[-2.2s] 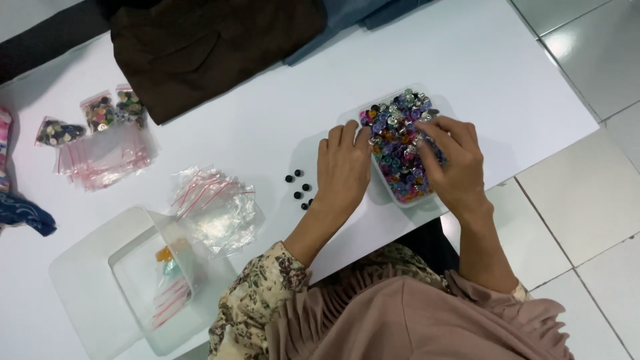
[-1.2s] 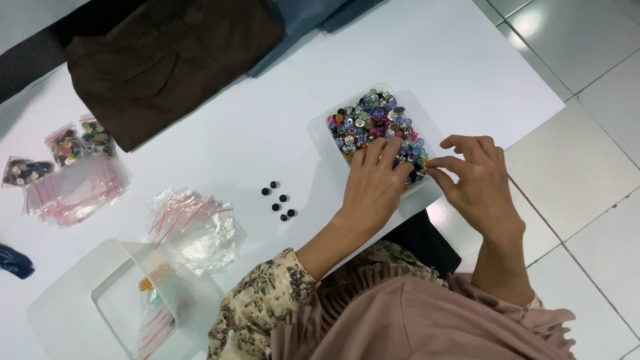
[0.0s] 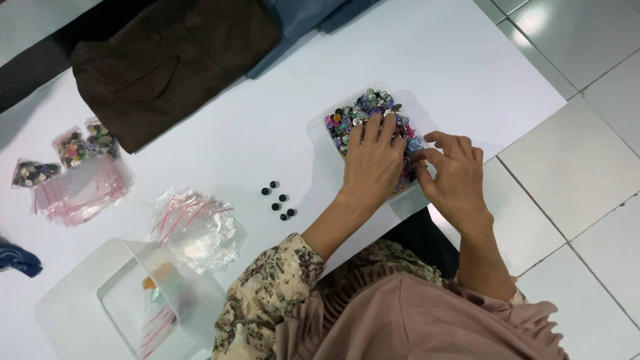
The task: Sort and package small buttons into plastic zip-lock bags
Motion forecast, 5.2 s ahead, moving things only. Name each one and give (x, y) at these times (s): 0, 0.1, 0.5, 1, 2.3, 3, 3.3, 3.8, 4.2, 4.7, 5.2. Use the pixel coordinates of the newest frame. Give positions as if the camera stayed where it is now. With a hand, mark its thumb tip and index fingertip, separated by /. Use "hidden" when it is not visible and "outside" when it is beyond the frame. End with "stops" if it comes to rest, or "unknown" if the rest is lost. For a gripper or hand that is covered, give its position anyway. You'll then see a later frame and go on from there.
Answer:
black button: hidden hidden hidden (385, 171) (295, 232) stops
left hand: (396, 149)/(395, 144) (396, 152)/(393, 145) (388, 165)/(387, 156) (379, 178)/(372, 169) (282, 241)/(273, 240) (286, 241)/(276, 241) (281, 241)/(272, 238) (275, 242)/(273, 239) (276, 240)/(273, 235) (269, 242)/(272, 224) (268, 241)/(269, 223)
right hand: (419, 167)/(419, 161) (421, 164)/(417, 158) (412, 157)/(406, 152) (412, 175)/(416, 172) (291, 232)/(289, 231) (296, 233)/(295, 234) (299, 231)/(296, 231) (300, 229)/(297, 228) (300, 229)/(296, 227) (309, 217)/(281, 219) (309, 216)/(283, 216)

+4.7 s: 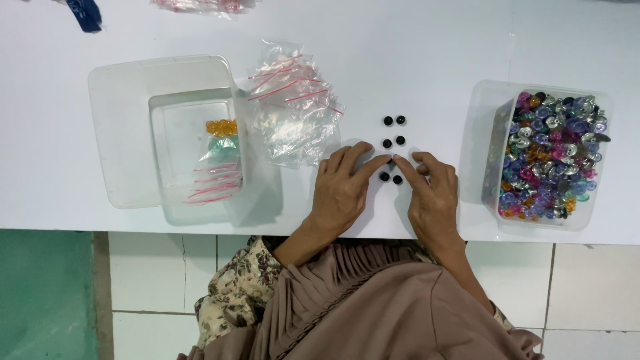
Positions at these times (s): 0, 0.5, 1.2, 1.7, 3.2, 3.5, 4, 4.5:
left hand: (364, 170)/(387, 155) (363, 167)/(384, 152) (367, 161)/(380, 143) (371, 165)/(386, 145) (537, 185)/(551, 178) (539, 181)/(553, 173) (548, 181)/(563, 168) (559, 179)/(563, 179)
right hand: (422, 174)/(397, 157) (423, 174)/(401, 155) (422, 163)/(400, 139) (424, 170)/(412, 148) (563, 210)/(560, 203) (552, 213)/(552, 204) (546, 211)/(553, 205) (558, 215)/(562, 209)

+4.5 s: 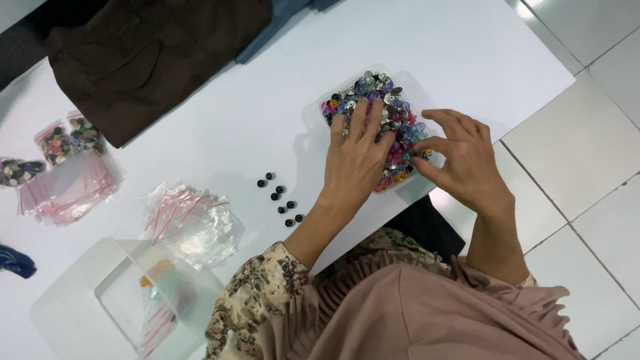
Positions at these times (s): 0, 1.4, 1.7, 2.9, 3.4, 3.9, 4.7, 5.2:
left hand: (384, 140)/(384, 140) (360, 147)/(361, 147) (341, 150)/(345, 146) (248, 172)/(242, 169) (243, 180)/(233, 167) (248, 189)/(235, 174) (256, 240)/(254, 229) (225, 298)/(224, 290)
right hand: (415, 161)/(417, 153) (380, 76)/(377, 70) (377, 85)/(378, 78) (260, 165)/(257, 162) (260, 165)/(252, 156) (267, 171)/(259, 161) (276, 193)/(267, 181) (201, 220)/(190, 210)

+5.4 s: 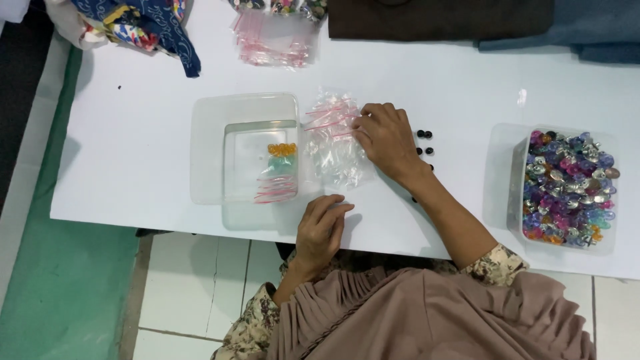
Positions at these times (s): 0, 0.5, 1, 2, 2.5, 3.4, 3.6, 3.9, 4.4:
clear zip-lock bag with red strip: hidden (343, 150) (388, 158) (427, 129) (430, 126) (405, 115) (406, 117) (407, 118) (411, 123)
black button: (421, 133) (421, 133) (421, 133) (421, 133) (421, 133) (421, 133) (421, 133) (423, 134) (447, 125)
black button: (428, 134) (428, 134) (428, 134) (428, 134) (428, 134) (428, 134) (427, 134) (429, 136) (454, 129)
left hand: (340, 210)/(352, 205) (341, 207)/(348, 199) (379, 171)/(364, 142) (423, 122)/(417, 130) (434, 141)/(436, 100) (423, 135)/(413, 94) (424, 137)/(414, 96) (426, 137)/(416, 98) (431, 139)/(424, 102)
right hand: (355, 132)/(358, 127) (358, 135)/(360, 128) (409, 144)/(406, 141) (416, 149)/(429, 131) (426, 138)/(432, 143) (435, 129)/(437, 117) (425, 132)/(429, 122) (423, 137)/(426, 129) (447, 126)/(450, 115)

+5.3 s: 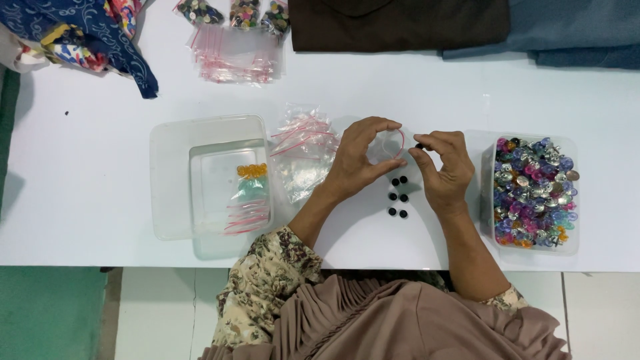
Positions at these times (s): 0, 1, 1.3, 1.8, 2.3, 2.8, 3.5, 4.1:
clear zip-lock bag with red strip: (386, 146) (376, 136) (379, 138) (387, 146) (386, 147) (389, 149) (381, 140) (387, 145)
black button: (393, 164) (393, 164) (393, 165) (418, 147) (418, 150) (396, 147) hidden hidden
black button: hidden (403, 163) (401, 165) (423, 148) (424, 151) hidden hidden hidden
black button: (395, 182) (395, 182) (395, 182) (395, 182) (395, 182) (395, 182) (398, 182) (421, 151)
black button: (403, 179) (403, 179) (403, 179) (403, 179) (403, 179) (403, 179) (405, 180) (428, 151)
left hand: (406, 160)/(398, 123) (397, 155)/(384, 116) (399, 157)/(386, 117) (406, 161)/(399, 125) (405, 161)/(399, 127) (407, 164)/(402, 131) (398, 156)/(390, 120) (407, 160)/(399, 126)
right hand: (412, 146)/(416, 134) (401, 168)/(398, 155) (392, 170)/(391, 162) (416, 151)/(419, 137) (412, 152)/(416, 137) (411, 154)/(417, 139) (399, 188)/(394, 179) (418, 155)/(421, 142)

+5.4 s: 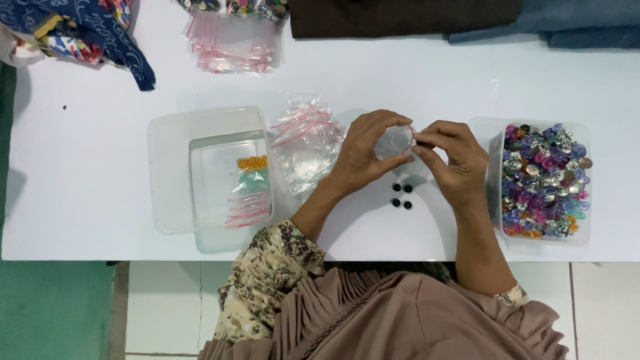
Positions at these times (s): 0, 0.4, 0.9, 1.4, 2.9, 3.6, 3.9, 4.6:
black button: (396, 187) (396, 187) (398, 188) (419, 156) (418, 136) hidden hidden hidden
black button: (408, 189) (408, 189) (406, 189) (432, 157) (425, 139) hidden hidden hidden
black button: (396, 202) (396, 202) (396, 202) (396, 202) (396, 202) (396, 202) (398, 204) (427, 158)
black button: (407, 205) (407, 205) (407, 205) (407, 205) (407, 205) (407, 205) (406, 207) (440, 161)
right hand: (415, 144)/(418, 131) (424, 145)/(427, 135) (400, 191)/(397, 182) (419, 159)/(420, 147) (412, 137)/(414, 122) (413, 186)/(416, 167) (399, 209)/(396, 195) (423, 163)/(427, 151)

